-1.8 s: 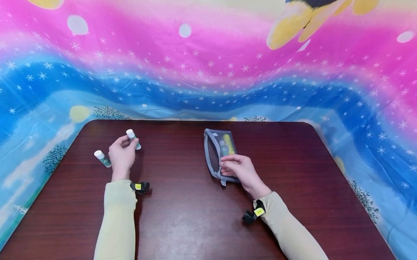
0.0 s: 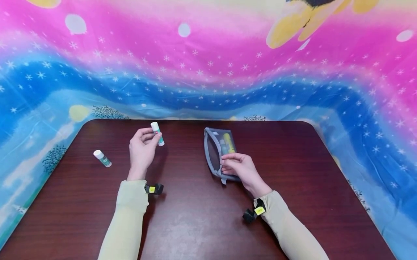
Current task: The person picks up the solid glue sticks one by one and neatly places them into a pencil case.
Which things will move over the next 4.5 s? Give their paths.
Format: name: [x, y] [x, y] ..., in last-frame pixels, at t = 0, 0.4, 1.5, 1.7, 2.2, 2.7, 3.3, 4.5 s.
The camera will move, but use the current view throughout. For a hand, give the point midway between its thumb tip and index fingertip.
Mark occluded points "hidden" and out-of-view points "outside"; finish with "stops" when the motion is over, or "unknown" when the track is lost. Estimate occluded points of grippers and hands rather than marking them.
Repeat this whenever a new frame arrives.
white and green glue stick: [158, 134] [166, 135] [178, 138] [179, 138] [184, 138] [194, 140] [204, 144] hidden
left hand: [159, 131] [167, 132] [179, 135] [181, 135] [185, 134] [195, 137] [206, 141] [207, 141]

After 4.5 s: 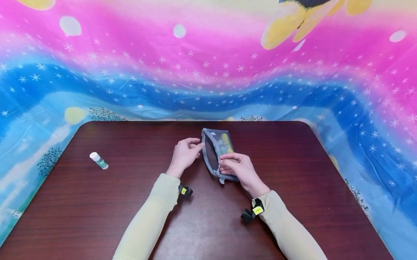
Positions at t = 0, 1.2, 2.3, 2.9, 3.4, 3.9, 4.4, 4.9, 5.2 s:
left hand: [204, 142] [181, 132] [154, 128] [136, 124] [121, 123] [99, 123] [86, 128] [88, 138] [92, 143]

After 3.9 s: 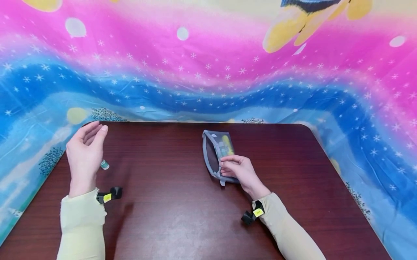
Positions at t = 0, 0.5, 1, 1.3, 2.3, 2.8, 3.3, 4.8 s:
white and green glue stick: [103, 162] [103, 162] [103, 162] [103, 162] [100, 161] [99, 160] [99, 159] [103, 154]
left hand: [101, 123] [89, 128] [90, 138] [94, 143] [102, 158] [102, 159] [102, 158] [104, 151]

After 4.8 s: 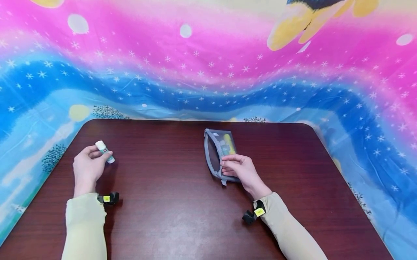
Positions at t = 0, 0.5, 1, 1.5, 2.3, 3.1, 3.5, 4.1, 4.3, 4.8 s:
white and green glue stick: [105, 152] [107, 149] [108, 147] [110, 144] [123, 143] [133, 143] [139, 144] [149, 146] [151, 147] [154, 148]
left hand: [106, 149] [108, 147] [109, 144] [111, 141] [124, 140] [135, 140] [140, 140] [150, 144] [153, 145] [156, 145]

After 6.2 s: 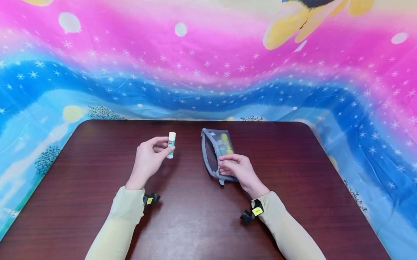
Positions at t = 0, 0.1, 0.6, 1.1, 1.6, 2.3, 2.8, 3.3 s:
white and green glue stick: [171, 145] [173, 145] [184, 147] [189, 148] [196, 149] [206, 148] [212, 150] [212, 150]
left hand: [173, 143] [175, 143] [186, 144] [191, 146] [198, 147] [208, 144] [207, 143] [195, 138]

